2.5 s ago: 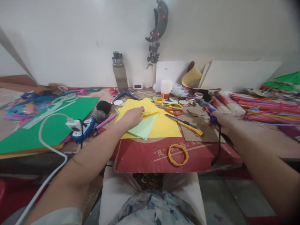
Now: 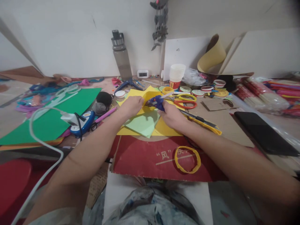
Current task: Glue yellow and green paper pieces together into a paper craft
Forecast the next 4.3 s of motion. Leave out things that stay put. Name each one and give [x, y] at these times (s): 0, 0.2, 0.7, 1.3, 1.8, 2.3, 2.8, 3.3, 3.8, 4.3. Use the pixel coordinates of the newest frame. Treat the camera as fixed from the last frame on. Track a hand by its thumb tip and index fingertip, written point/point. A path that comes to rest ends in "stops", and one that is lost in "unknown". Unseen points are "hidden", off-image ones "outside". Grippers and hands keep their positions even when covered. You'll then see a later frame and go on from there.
blue hot glue gun: [157, 102] [162, 100] [163, 100] [163, 99] [165, 107] [162, 111] [168, 102] [161, 104] [162, 106] [171, 103]
left hand: [142, 99]/[141, 106] [143, 100]/[142, 106] [146, 102]/[147, 106] [146, 103]/[145, 106] unknown
right hand: [158, 111]/[157, 105] [164, 108]/[164, 104] [165, 109]/[166, 103] [165, 109]/[166, 104] [168, 112]/[168, 112] [171, 117]/[168, 115] [168, 110]/[168, 107] [164, 111]/[162, 106] [164, 114]/[164, 110] [171, 113]/[171, 107]

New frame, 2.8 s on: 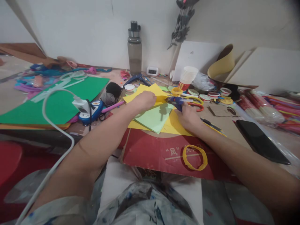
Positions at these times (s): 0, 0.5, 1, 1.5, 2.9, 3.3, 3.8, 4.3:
blue hot glue gun: [177, 101] [170, 102] [172, 104] [181, 103] [180, 98] [175, 95] [180, 98] hidden
left hand: [155, 97]/[152, 101] [155, 99]/[152, 103] [154, 104]/[154, 105] [156, 101]/[154, 102] [155, 100]/[152, 101] [155, 100]/[153, 101] [155, 100]/[152, 102] [152, 98]/[149, 99]
right hand: [176, 109]/[176, 106] [173, 110]/[171, 105] [173, 112]/[172, 108] [179, 112]/[179, 106] [180, 107]/[180, 103] [175, 104]/[176, 100] [178, 108]/[179, 104] unknown

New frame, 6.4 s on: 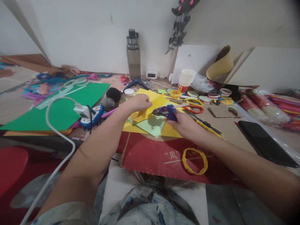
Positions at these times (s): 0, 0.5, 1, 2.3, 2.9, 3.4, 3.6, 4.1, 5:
blue hot glue gun: [168, 112] [165, 114] [172, 104] [177, 104] [177, 101] [179, 105] [173, 110] [173, 110] [172, 107]
right hand: [167, 120]/[167, 117] [164, 123]/[162, 119] [170, 113]/[171, 108] [175, 113]/[175, 109] [176, 109]/[176, 105] [177, 113]/[178, 109] [172, 117]/[173, 114] [172, 118]/[172, 114] [169, 117]/[170, 113]

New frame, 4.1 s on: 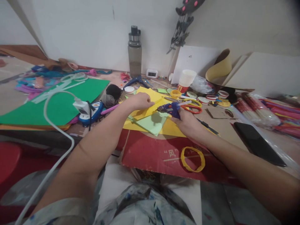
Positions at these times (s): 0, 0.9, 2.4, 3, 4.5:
blue hot glue gun: [172, 109] [171, 107] [166, 105] [174, 103] [199, 102]
left hand: [154, 103]/[147, 107] [153, 103]/[147, 107] [151, 103]/[147, 107] [151, 103]/[147, 107] [149, 108]/[147, 103]
right hand: [171, 117]/[171, 113] [169, 116]/[169, 112] [166, 114]/[166, 110] [174, 111]/[173, 107] [193, 109]/[196, 112]

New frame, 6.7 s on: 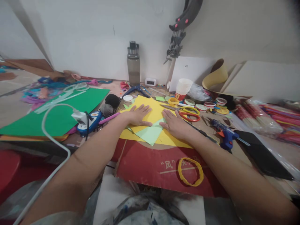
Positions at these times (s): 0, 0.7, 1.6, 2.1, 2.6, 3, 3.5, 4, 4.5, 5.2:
folded yellow paper: [151, 114] [151, 114] [146, 115] [158, 112] [164, 115] [162, 116] [150, 124] [150, 124] [151, 124] [158, 96]
left hand: [152, 126]/[152, 109] [150, 130]/[150, 107] [143, 105]/[141, 98] [154, 94]/[150, 98] [161, 104]/[158, 104] [160, 104]/[158, 105] [154, 109]/[149, 111] unknown
right hand: [159, 121]/[162, 112] [156, 124]/[158, 113] [155, 119]/[156, 108] [172, 104]/[169, 102] [185, 96]/[181, 97] [179, 100]/[180, 98] [164, 113]/[164, 98] [158, 122]/[162, 112] [153, 127]/[156, 115] [174, 104]/[173, 109]

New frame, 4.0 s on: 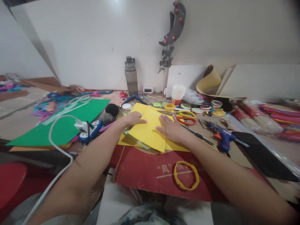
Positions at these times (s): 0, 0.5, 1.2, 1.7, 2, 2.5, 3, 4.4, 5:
folded yellow paper: [149, 130] [149, 130] [153, 103] [152, 112] [152, 122] [150, 122] [152, 111] [170, 102] [178, 92]
light green paper: [132, 139] [132, 139] [132, 139] [132, 139] [132, 139] [132, 139] [132, 139] [144, 130] [150, 113]
right hand: [156, 127]/[160, 118] [151, 132]/[154, 120] [169, 109]/[169, 115] [172, 108]/[171, 112] [159, 119]/[161, 109] [153, 130]/[157, 119] [163, 117]/[159, 115] [192, 100]/[187, 101] [187, 102]/[192, 95]

